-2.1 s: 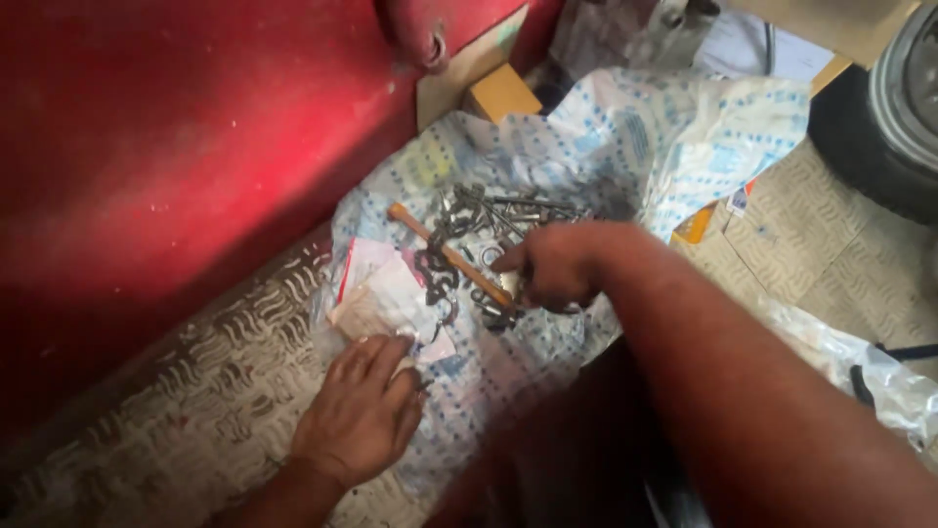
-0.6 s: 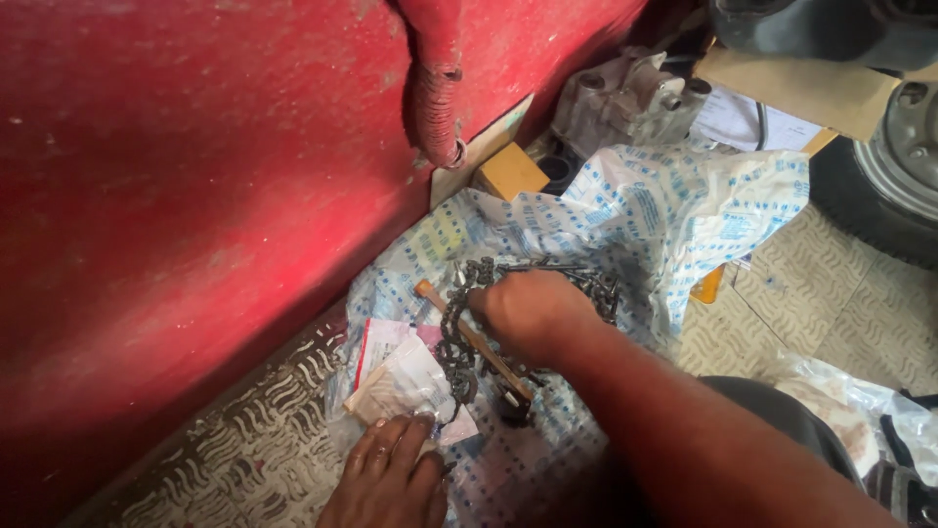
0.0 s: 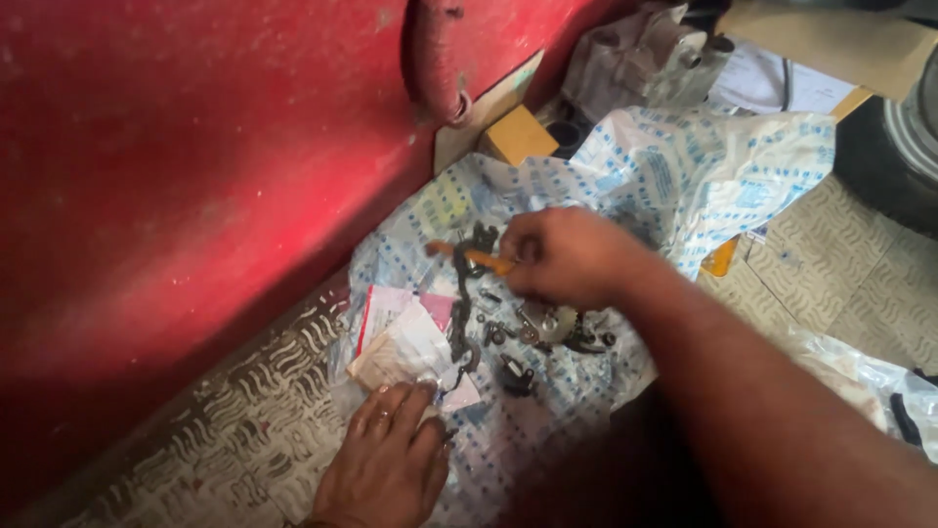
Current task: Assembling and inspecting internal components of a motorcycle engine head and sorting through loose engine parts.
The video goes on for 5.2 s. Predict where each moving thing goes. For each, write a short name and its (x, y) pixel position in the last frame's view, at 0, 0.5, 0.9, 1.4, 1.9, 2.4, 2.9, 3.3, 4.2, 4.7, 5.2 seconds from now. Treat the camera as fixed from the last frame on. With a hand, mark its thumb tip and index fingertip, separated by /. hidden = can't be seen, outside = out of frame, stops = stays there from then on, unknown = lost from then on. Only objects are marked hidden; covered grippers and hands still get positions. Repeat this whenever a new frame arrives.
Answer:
orange-brown chain guide rod: (495, 265) (480, 287) (480, 338) stops
left hand: (443, 454)/(433, 426) (443, 454)/(434, 427) (442, 454)/(435, 430) (443, 451)/(433, 426) (444, 452)/(435, 425) (452, 456)/(440, 428) (449, 456)/(438, 431) (446, 459)/(438, 438) (452, 450)/(439, 437) (450, 450)/(433, 439) (432, 431)/(424, 429)
right hand: (510, 291)/(519, 270) (482, 294)/(474, 282) (486, 303)/(483, 285) (550, 294)/(548, 293) (535, 304)/(528, 293) (492, 310)/(503, 295) (531, 291)/(530, 280) (585, 275)/(560, 246) (597, 309)/(610, 291) (608, 273)/(600, 260) (574, 270)/(566, 271)

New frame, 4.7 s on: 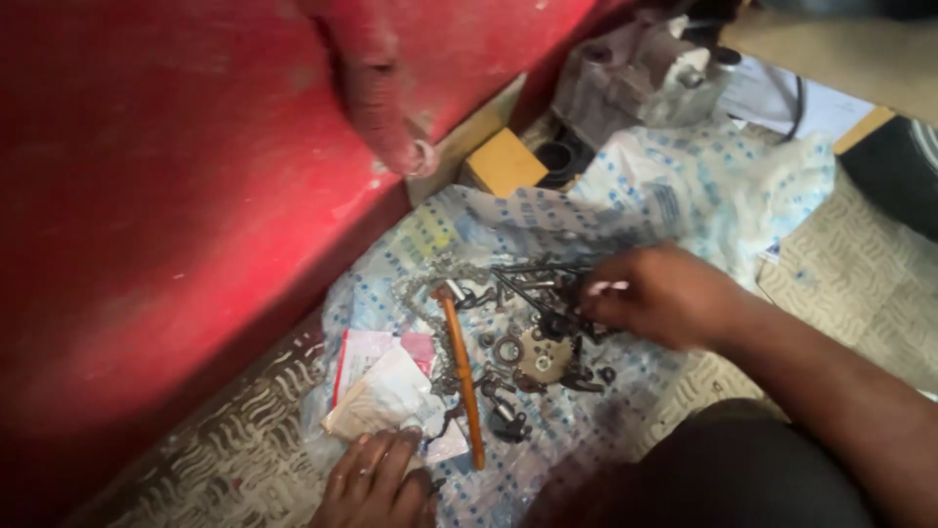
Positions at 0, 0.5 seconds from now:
left hand: (432, 490)/(414, 478) (415, 467)/(406, 466)
right hand: (590, 309)/(582, 295) (555, 307)/(548, 306)

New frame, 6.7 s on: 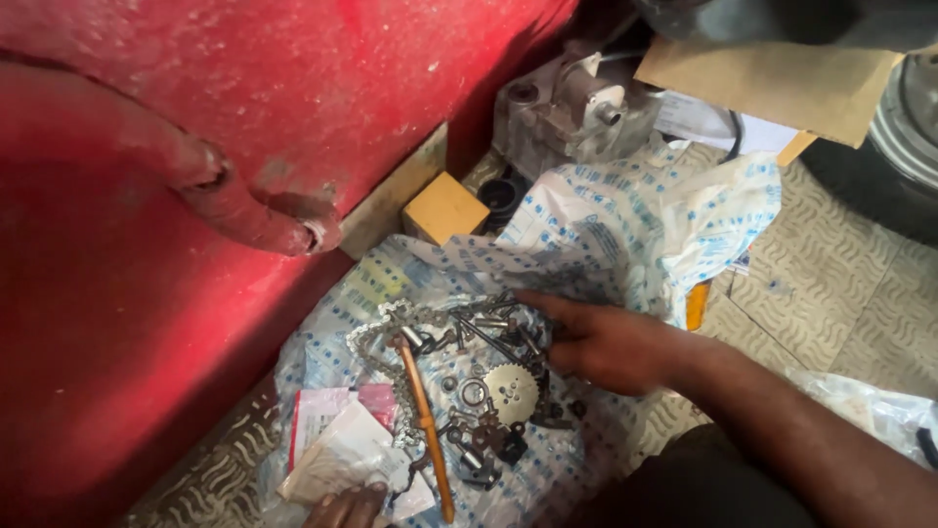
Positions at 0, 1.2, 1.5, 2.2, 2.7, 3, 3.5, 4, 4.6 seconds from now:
long steel bolt: (490, 340) (498, 322) (486, 327) stops
left hand: (383, 514)/(376, 491) (381, 498)/(382, 490) (377, 500)/(377, 495) (375, 518)/(365, 507) (375, 517)/(363, 499) (372, 520)/(365, 506) (364, 514)/(358, 492) (357, 504)/(351, 486) (355, 493)/(350, 479)
right hand: (552, 360)/(517, 288) (559, 372)/(524, 303) (575, 397)/(516, 346) (596, 386)/(541, 334) (593, 386)/(539, 358) (570, 356)/(546, 340) (599, 357)/(574, 319) (600, 357)/(585, 339) (600, 365)/(574, 351)

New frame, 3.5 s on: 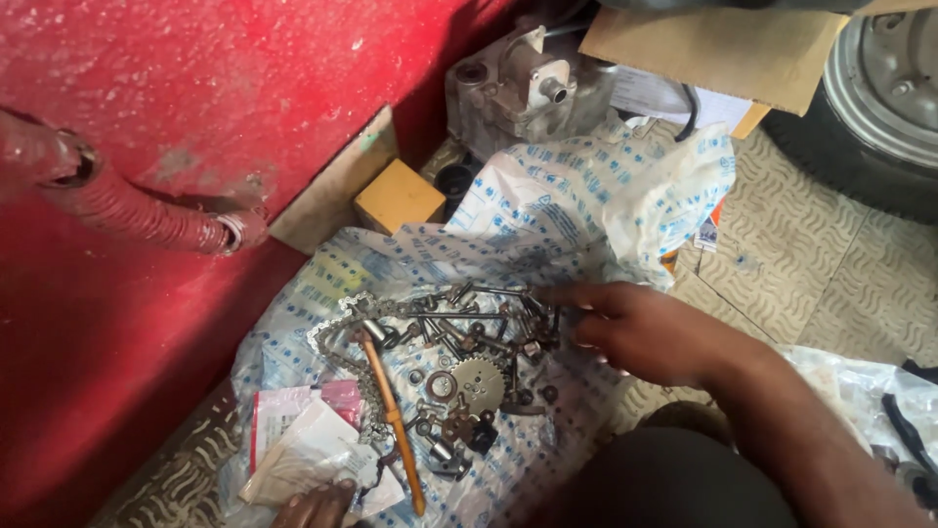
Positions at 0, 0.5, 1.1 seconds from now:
left hand: (349, 505)/(341, 484) (342, 495)/(334, 478) (339, 485)/(333, 471)
right hand: (575, 337)/(550, 299) (577, 336)/(562, 319) (577, 345)/(551, 331)

